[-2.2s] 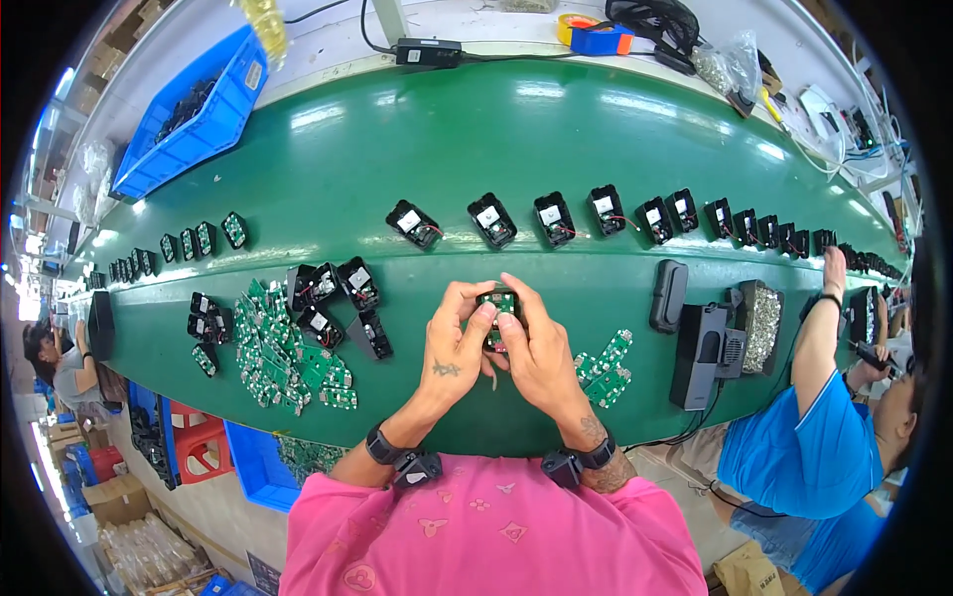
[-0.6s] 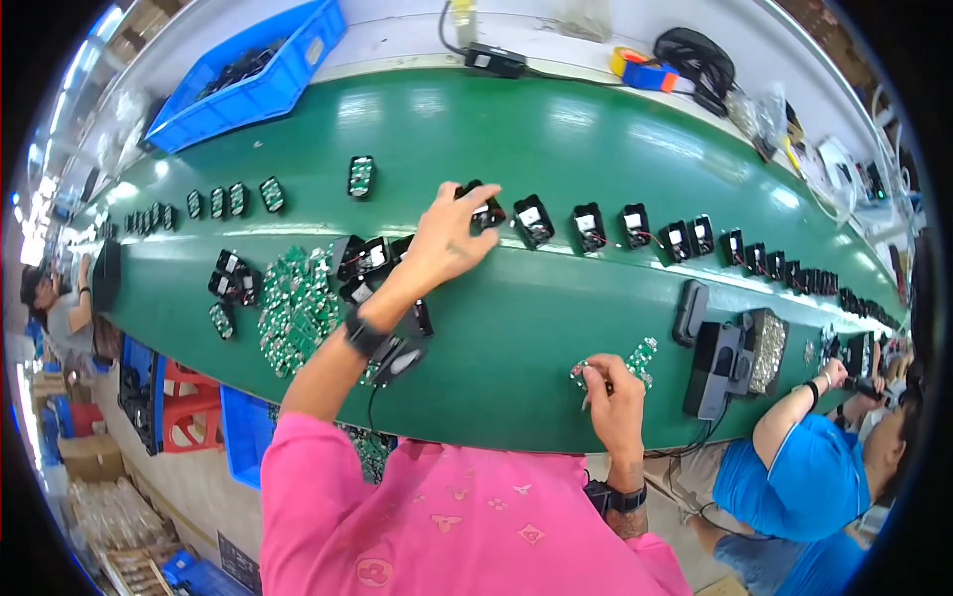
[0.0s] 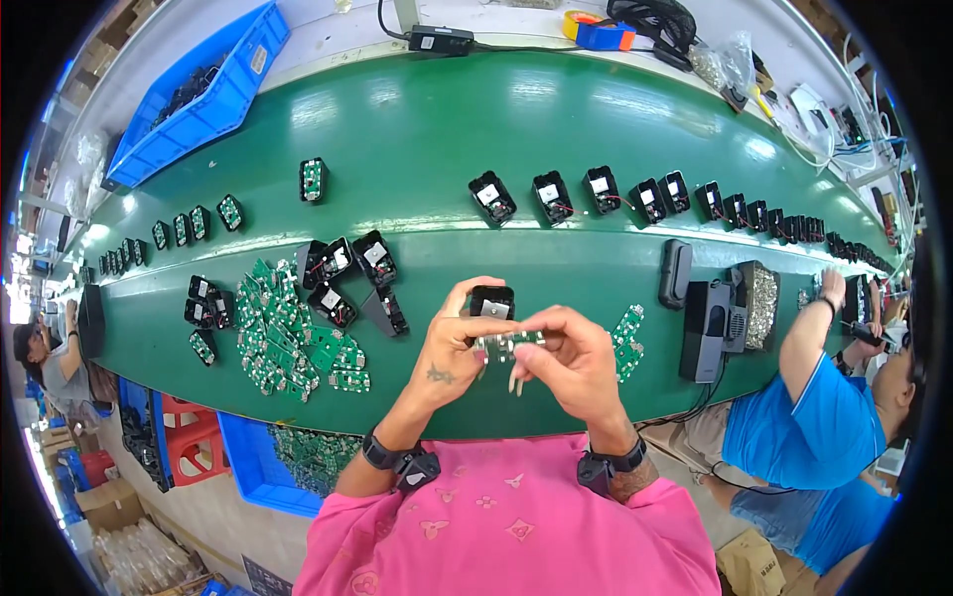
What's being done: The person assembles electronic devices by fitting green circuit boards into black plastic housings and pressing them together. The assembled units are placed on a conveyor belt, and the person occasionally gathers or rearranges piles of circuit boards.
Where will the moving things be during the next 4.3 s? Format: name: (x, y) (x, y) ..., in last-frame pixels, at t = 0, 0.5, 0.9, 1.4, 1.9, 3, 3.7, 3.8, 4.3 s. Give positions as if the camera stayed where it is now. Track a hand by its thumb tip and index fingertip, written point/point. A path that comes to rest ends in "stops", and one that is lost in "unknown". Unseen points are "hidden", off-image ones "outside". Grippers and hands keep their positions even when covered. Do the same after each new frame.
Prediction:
black plastic housing: (491, 308) (497, 306) (507, 315) (513, 290) (515, 283) (516, 307) (516, 305) (516, 306) (516, 313)
green circuit board: (508, 344) (505, 318) (499, 318) (509, 300) (516, 309) (529, 312) (516, 321) stops
left hand: (508, 340)/(519, 322) (502, 334)/(495, 272) (506, 328)/(509, 285) (509, 309)/(505, 259) (504, 316)/(509, 266) (514, 338)/(519, 279) (492, 321)/(507, 269) (490, 322)/(506, 271) (499, 305)/(508, 280)
right hand: (521, 351)/(522, 327) (519, 328)/(526, 292) (513, 333)/(499, 317) (537, 307)/(537, 299) (527, 326)/(535, 331) (534, 318)/(538, 324) (522, 318)/(535, 333) (521, 317)/(535, 333) (514, 306)/(520, 273)

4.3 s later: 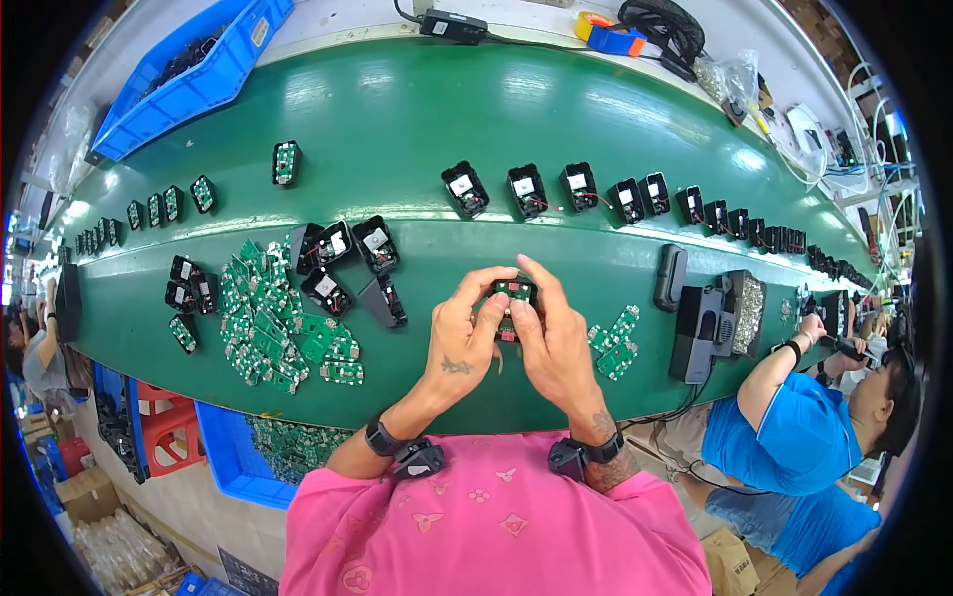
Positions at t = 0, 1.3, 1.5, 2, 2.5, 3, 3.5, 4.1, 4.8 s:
black plastic housing: (514, 307) (334, 160) stops
black plastic housing: (465, 189) (465, 189) (465, 188) (505, 296) (512, 314) (514, 318) (507, 318) (483, 309) (555, 309)
green circuit board: (514, 310) (333, 158) stops
green circuit board: (603, 343) (612, 339) (618, 335) (629, 311) (628, 309) (555, 319) (520, 326) (481, 318) (549, 311)
left hand: (502, 299)/(510, 274) (473, 218)/(455, 150) (482, 215)/(449, 159) (484, 309)/(513, 264) (527, 314)/(541, 300) (524, 317)/(533, 306) (509, 335)/(505, 313) (487, 330)/(481, 269) (547, 321)/(558, 280)
right hand: (517, 301)/(523, 269) (606, 345)/(613, 320) (610, 339)/(619, 316) (631, 302)/(635, 287) (637, 290)/(628, 278) (563, 318)/(557, 292) (526, 331)/(523, 311) (509, 318)/(518, 281) (544, 326)/(545, 319)

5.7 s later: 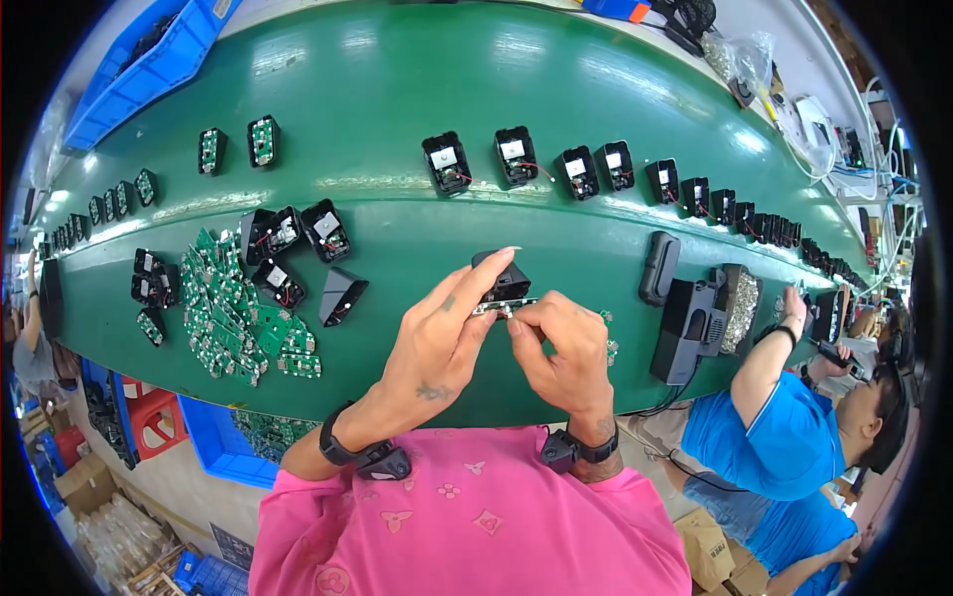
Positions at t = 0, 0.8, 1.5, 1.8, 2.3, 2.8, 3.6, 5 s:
black plastic housing: (502, 277) (501, 272) (498, 298) (491, 292) (483, 307) (483, 303) (479, 295) (311, 141)
black plastic housing: (447, 162) (447, 162) (447, 162) (447, 162) (447, 162) (447, 162) (447, 162) (415, 156)
green circuit board: (505, 305) (505, 293) (503, 342) (488, 328) (486, 313) (483, 307) (479, 296) (311, 139)
left hand: (488, 315)/(509, 250) (501, 312)/(511, 251) (492, 336)/(513, 277) (478, 318)/(502, 271) (467, 329)/(488, 273) (472, 299)/(482, 264) (469, 285)/(477, 258) (420, 187)/(420, 123)
right hand: (515, 323)/(520, 323) (519, 302)/(517, 297) (508, 314)/(516, 341) (489, 337)/(504, 355) (494, 318)/(505, 328) (493, 315)/(501, 263) (489, 299)/(493, 251) (589, 325)/(609, 297)

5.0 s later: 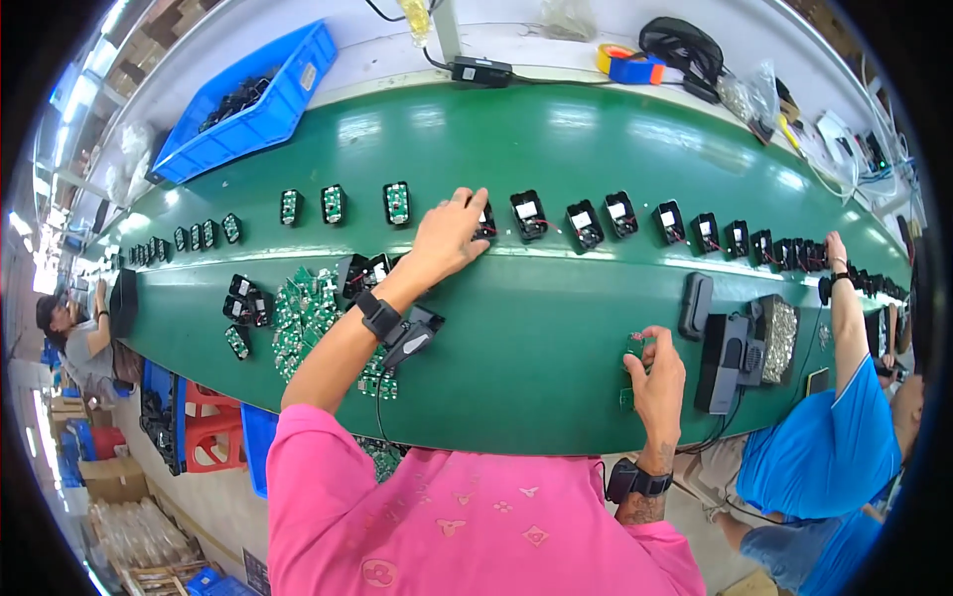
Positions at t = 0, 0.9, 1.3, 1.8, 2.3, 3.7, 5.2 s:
black plastic housing: (479, 219) (547, 339) (557, 312) (564, 320) (579, 333) (577, 311) (586, 322)
green circuit board: (634, 352) (580, 330) (570, 330) (568, 323) (572, 338) (580, 328) (581, 350)
left hand: (484, 244)/(482, 191) (557, 353)/(539, 339) (563, 364)/(549, 285) (560, 348)/(562, 297) (573, 358)/(576, 310) (555, 343)/(577, 302) (565, 346)/(578, 302)
right hand: (630, 361)/(646, 334) (578, 350)/(588, 321) (581, 347)/(582, 333) (580, 350)/(576, 329) (568, 348)/(566, 337) (584, 347)/(587, 343) (594, 336)/(591, 360)

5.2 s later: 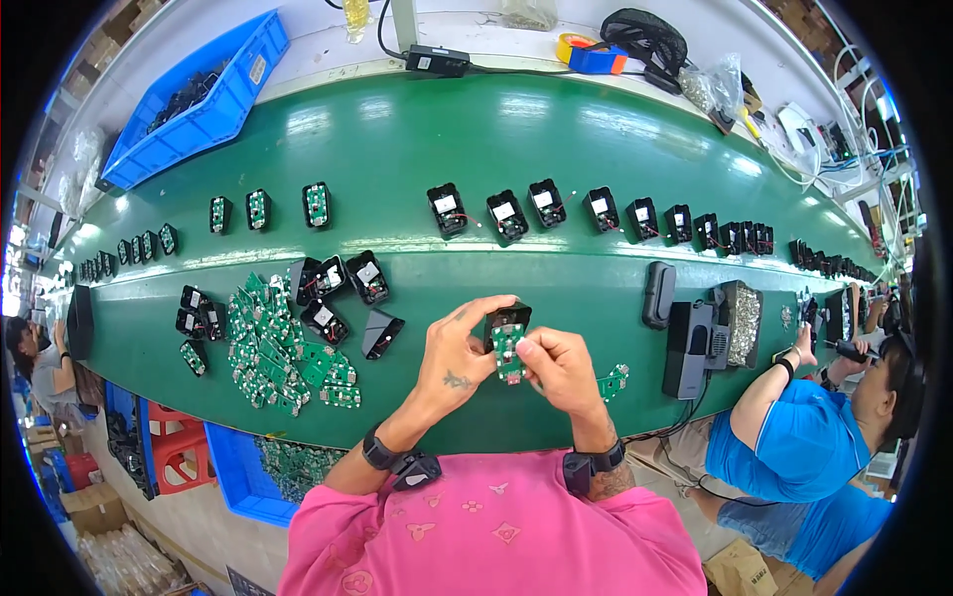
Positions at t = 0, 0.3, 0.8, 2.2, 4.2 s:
black plastic housing: (508, 325) (510, 318) (508, 324) (351, 193) (360, 194)
black plastic housing: (447, 210) (447, 210) (447, 210) (447, 210) (522, 347)
green circuit board: (508, 353) (507, 338) (507, 327) (353, 192) (360, 192)
green circuit board: (609, 387) (609, 387) (609, 387) (609, 387) (551, 332)
left hand: (498, 345)/(508, 298) (489, 332)/(508, 289) (499, 323)/(502, 290) (351, 186)/(348, 175) (541, 348)/(544, 364)
right hand: (528, 333)/(527, 358) (514, 335)/(521, 349) (516, 326)/(530, 334) (652, 365)/(659, 350) (575, 345)/(568, 329)

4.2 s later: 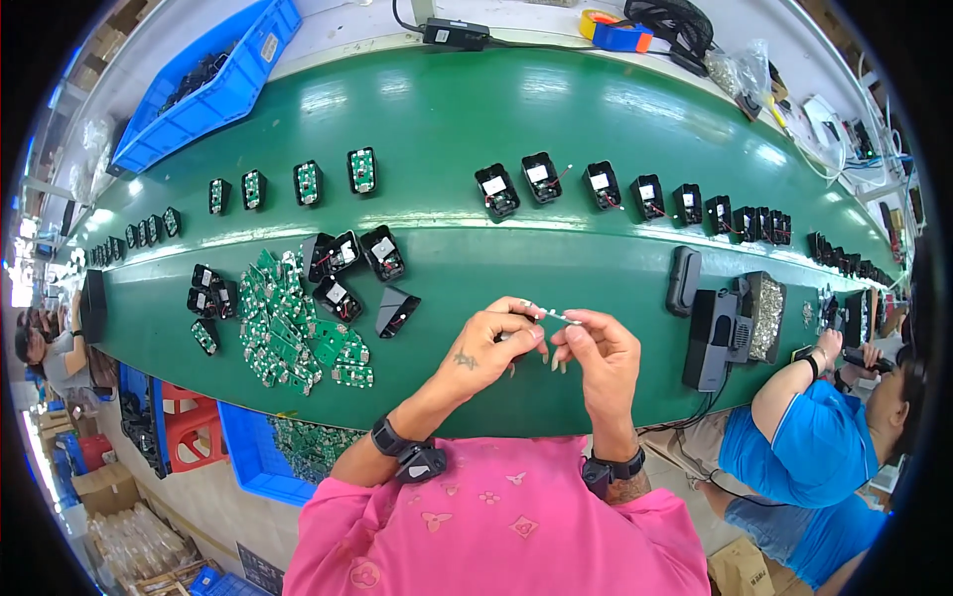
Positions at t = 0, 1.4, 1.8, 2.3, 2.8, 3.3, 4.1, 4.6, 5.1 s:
black plastic housing: (514, 331) (539, 320) (538, 326) (503, 292) (503, 291) (496, 300) (511, 303) (502, 293) (502, 308)
green circuit board: (551, 314) (528, 323) (530, 324) (514, 309) (548, 291) (529, 288) (549, 304) (516, 303) (509, 308)
left hand: (536, 332)/(540, 349) (535, 338)/(542, 286) (536, 336)/(542, 290) (502, 324)/(512, 278) (504, 322)/(524, 277) (504, 322)/(516, 264) (523, 311)/(529, 265) (486, 319)/(502, 266) (496, 302)/(502, 276)
right hand: (572, 330)/(565, 313) (549, 333)/(545, 312) (534, 331)/(528, 319) (521, 329)/(525, 328) (527, 318)/(529, 317) (538, 290)/(544, 301) (547, 300)/(560, 326) (518, 306)/(529, 324) (512, 308)/(515, 261)

